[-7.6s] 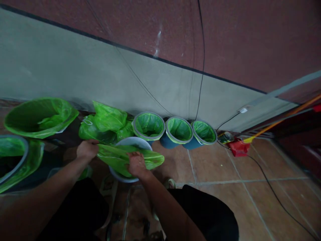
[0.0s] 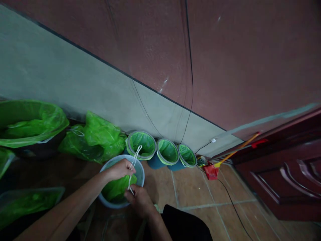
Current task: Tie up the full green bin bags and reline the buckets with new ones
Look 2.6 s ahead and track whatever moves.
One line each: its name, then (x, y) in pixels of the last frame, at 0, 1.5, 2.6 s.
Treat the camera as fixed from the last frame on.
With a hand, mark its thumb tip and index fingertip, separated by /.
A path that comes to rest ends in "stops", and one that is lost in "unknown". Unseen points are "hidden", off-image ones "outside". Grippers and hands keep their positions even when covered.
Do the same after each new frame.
left hand: (134, 173)/(134, 175) (130, 163)/(126, 168) (140, 168)/(136, 170)
right hand: (128, 194)/(126, 197) (140, 171)/(139, 173) (138, 169)/(135, 172)

